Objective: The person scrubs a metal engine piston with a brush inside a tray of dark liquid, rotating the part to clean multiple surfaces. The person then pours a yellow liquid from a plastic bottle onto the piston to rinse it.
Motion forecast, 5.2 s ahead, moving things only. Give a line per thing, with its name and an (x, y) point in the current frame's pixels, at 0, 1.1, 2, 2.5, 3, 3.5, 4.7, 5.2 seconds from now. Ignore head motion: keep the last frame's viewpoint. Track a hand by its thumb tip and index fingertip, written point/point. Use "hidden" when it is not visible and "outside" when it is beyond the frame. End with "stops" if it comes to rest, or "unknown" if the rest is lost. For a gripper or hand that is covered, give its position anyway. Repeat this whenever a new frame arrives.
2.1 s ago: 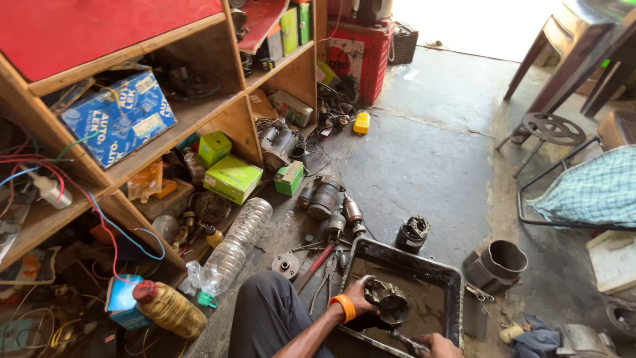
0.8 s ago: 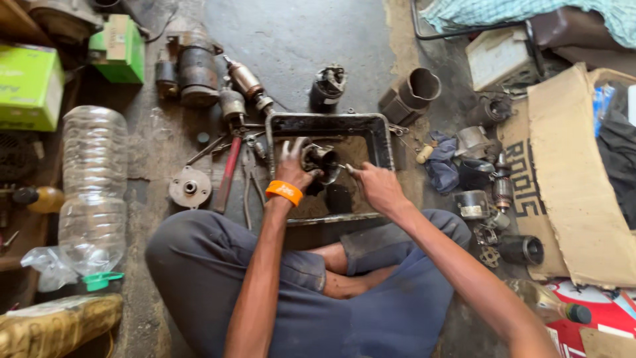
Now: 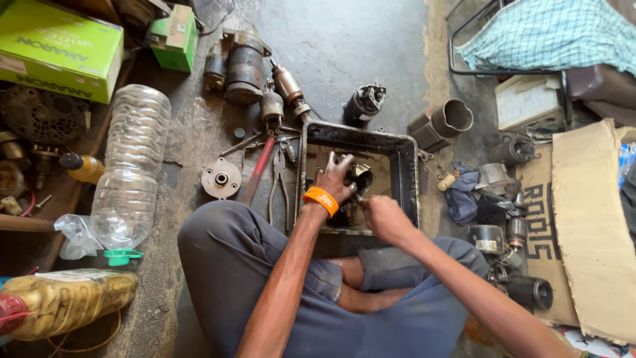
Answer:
small cleaning brush: (362, 201) (386, 192) (381, 195) (371, 203) (375, 192) (368, 203) (370, 213) (383, 198)
right hand: (373, 204)/(370, 203) (397, 201)/(387, 191) (390, 204)/(386, 202) (383, 207)/(381, 207) (379, 204)/(377, 200) (372, 209)/(368, 205) (381, 216)/(379, 216) (389, 219)/(383, 217)

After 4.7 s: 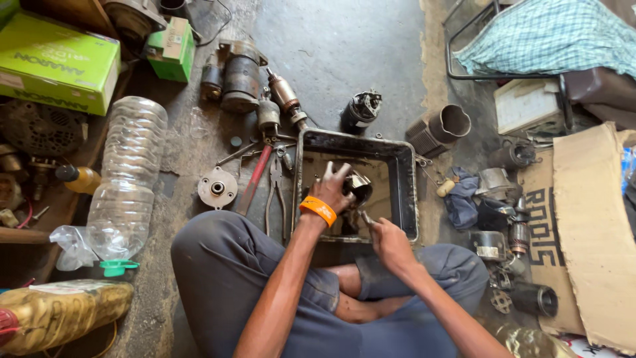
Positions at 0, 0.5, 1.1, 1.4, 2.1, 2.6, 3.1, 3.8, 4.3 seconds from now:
small cleaning brush: (367, 220) (379, 205) (372, 200) (373, 208) (367, 221) (378, 207) (381, 205) (378, 197) (357, 210)
left hand: (353, 192)/(348, 163) (351, 190)/(342, 157) (351, 191)/(341, 163) (355, 191)/(344, 166) (355, 191)/(344, 168) (351, 185)/(334, 158) stops
right hand: (377, 223)/(376, 223) (386, 226)/(380, 223) (375, 218)/(369, 213) (377, 213)/(372, 211) (377, 226)/(373, 221) (383, 223)/(380, 219) (389, 225)/(386, 222) (387, 210)/(382, 201) (370, 219)/(367, 214)

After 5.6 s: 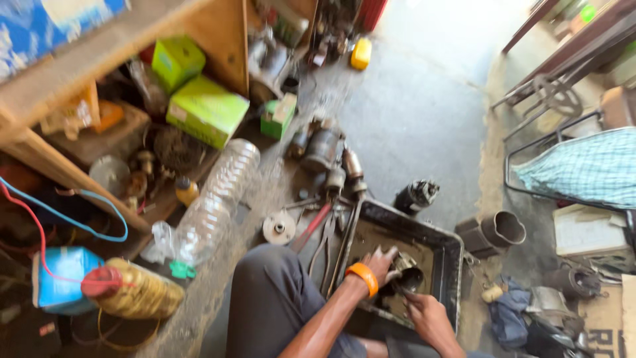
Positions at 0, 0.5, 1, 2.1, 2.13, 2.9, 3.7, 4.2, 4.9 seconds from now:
metal engine part (piston-like housing): (402, 273) (398, 270) (401, 275) (406, 272) (407, 272) (399, 263) (400, 258) (405, 258) (406, 265)
small cleaning brush: (403, 292) (413, 297) (406, 300) (423, 298) (424, 298) (419, 313) (413, 293) (425, 285) (413, 296)
left hand: (399, 272)/(395, 245) (391, 270)/(392, 253) (395, 274)/(396, 255) (398, 277)/(402, 258) (398, 277)/(402, 258) (388, 268)/(386, 243) (378, 274)/(386, 248) (389, 281)/(394, 251) (401, 278)/(399, 255)
right hand: (411, 307)/(410, 303) (414, 306)/(414, 303) (421, 319)/(416, 320) (419, 313)/(416, 309) (417, 313)/(414, 311) (432, 327)/(425, 313) (418, 304)/(413, 298) (430, 298)/(428, 297) (419, 304)/(416, 304)

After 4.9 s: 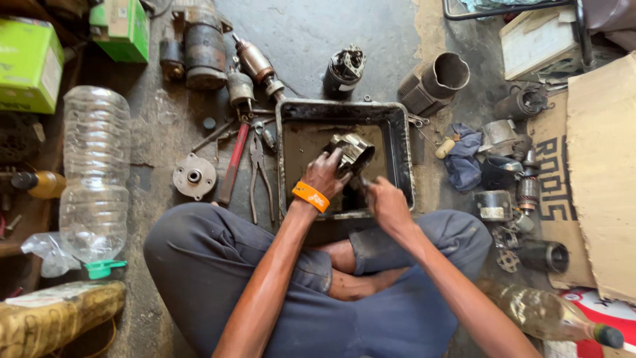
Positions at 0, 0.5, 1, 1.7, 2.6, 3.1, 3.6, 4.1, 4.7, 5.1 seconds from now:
metal engine part (piston-like housing): (350, 155) (350, 147) (353, 145) (353, 153) (351, 152) (354, 151) (355, 150) (340, 156) (339, 169) (332, 154)
small cleaning brush: (366, 184) (385, 159) (378, 170) (380, 166) (372, 186) (359, 181) (361, 173) (381, 185) (378, 186) (379, 180)
left hand: (349, 171)/(340, 147) (348, 165)/(333, 142) (347, 167)/(339, 140) (346, 171)/(337, 149) (347, 166)/(336, 142) (347, 171)/(342, 143) (342, 173)/(336, 146) (331, 172)/(308, 137) (368, 165)/(355, 137) (351, 148)/(333, 130)
right hand: (373, 190)/(371, 191) (399, 182)/(393, 176) (385, 191)/(386, 194) (385, 184)/(378, 179) (378, 193)/(374, 190) (369, 185)/(365, 185) (367, 184)/(362, 181) (393, 194)/(386, 186) (388, 194)/(386, 186) (392, 191)/(389, 183)

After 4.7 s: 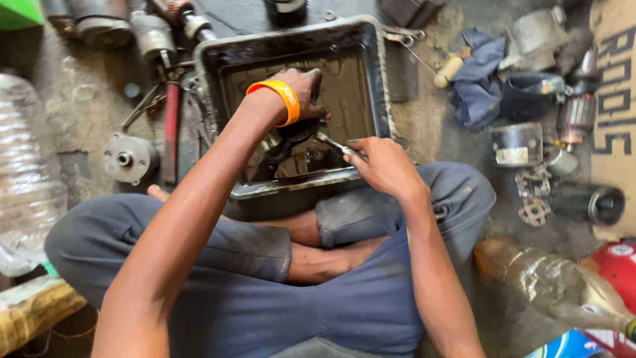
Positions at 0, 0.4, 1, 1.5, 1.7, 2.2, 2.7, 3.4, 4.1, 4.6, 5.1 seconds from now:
metal engine part (piston-like housing): (293, 124) (274, 108) (287, 115) (286, 99) (282, 103) (286, 104) (289, 101) (288, 102) (291, 105) (288, 105) (305, 109)
small cleaning brush: (338, 145) (335, 139) (310, 122) (348, 142) (347, 144) (299, 130) (301, 149) (302, 141) (310, 154) (298, 159) (324, 134)
left hand: (329, 117)/(312, 78) (294, 97)/(273, 73) (305, 99)/(280, 66) (296, 79)/(271, 53) (291, 73)/(265, 53) (300, 79)/(270, 46) (307, 84)/(276, 44) (307, 84)/(278, 46) (306, 91)/(274, 53) (299, 85)/(269, 54) (325, 114)/(306, 79)
right hand: (349, 157)/(351, 143) (350, 153)/(350, 142) (323, 146)/(323, 145) (359, 160)/(356, 145) (356, 156)/(354, 142) (300, 144)/(296, 135) (316, 152)/(312, 148) (302, 155)/(300, 152) (317, 176)/(313, 167) (308, 173)/(306, 167) (329, 158)/(327, 148)

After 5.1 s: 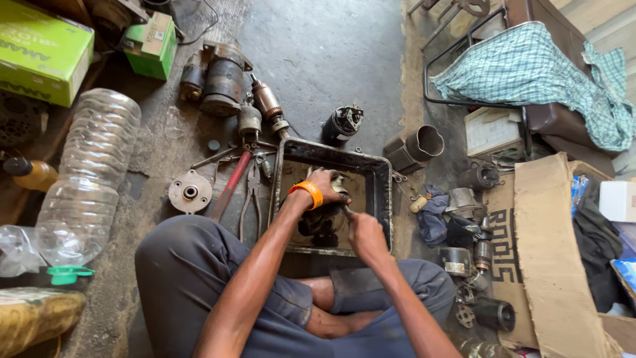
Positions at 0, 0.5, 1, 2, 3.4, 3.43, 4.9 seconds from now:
metal engine part (piston-like housing): (330, 194) (324, 205) (335, 193) (334, 203) (349, 196) (349, 197) (348, 203)
small cleaning brush: (348, 212) (356, 233) (362, 240) (337, 228) (355, 227) (355, 227) (361, 216)
left hand: (347, 200)/(334, 175) (328, 193)/(310, 183) (323, 192)/(307, 188) (338, 182)/(328, 168) (342, 216)/(341, 181) (340, 218)/(342, 182) (344, 195)/(338, 183)
right hand: (349, 229)/(346, 223) (357, 243)/(356, 228) (372, 255)/(370, 241) (345, 238)/(342, 232) (360, 236)/(355, 226) (360, 236)/(356, 226) (358, 230)/(354, 225)

